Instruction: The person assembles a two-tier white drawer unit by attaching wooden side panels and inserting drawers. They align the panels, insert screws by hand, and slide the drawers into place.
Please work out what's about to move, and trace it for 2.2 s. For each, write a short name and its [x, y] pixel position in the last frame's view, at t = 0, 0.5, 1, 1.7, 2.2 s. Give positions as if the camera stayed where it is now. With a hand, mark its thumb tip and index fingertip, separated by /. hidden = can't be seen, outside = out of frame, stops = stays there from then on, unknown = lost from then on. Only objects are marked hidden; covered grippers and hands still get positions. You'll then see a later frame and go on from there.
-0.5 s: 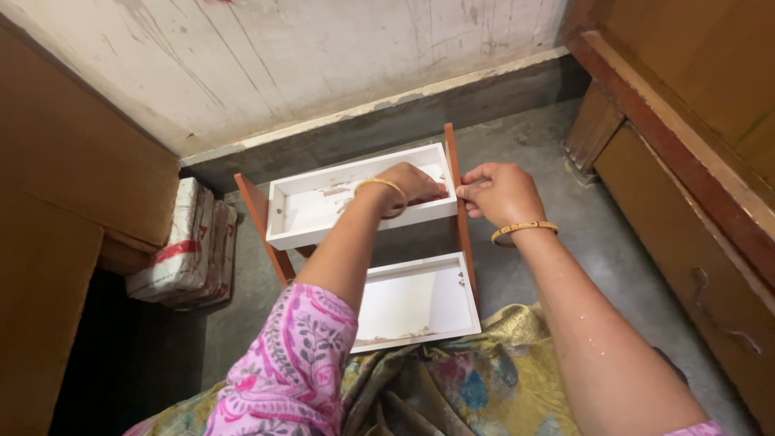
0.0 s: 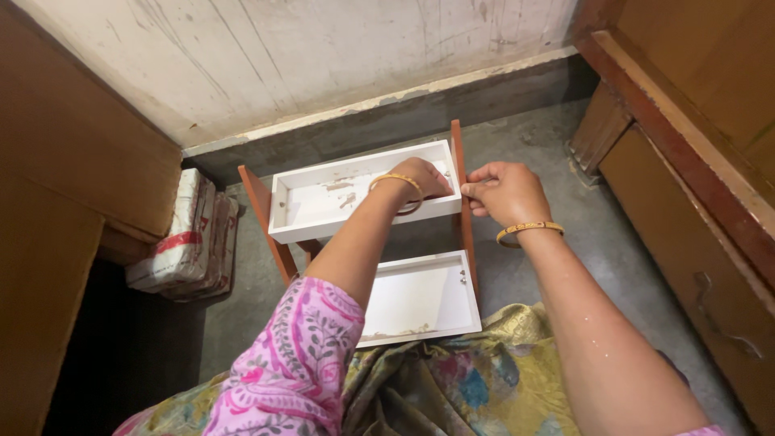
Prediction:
left hand: [449, 196]/[441, 194] [447, 185]/[435, 173] [441, 173]/[430, 167] [450, 199]/[441, 190] [448, 202]/[434, 200]

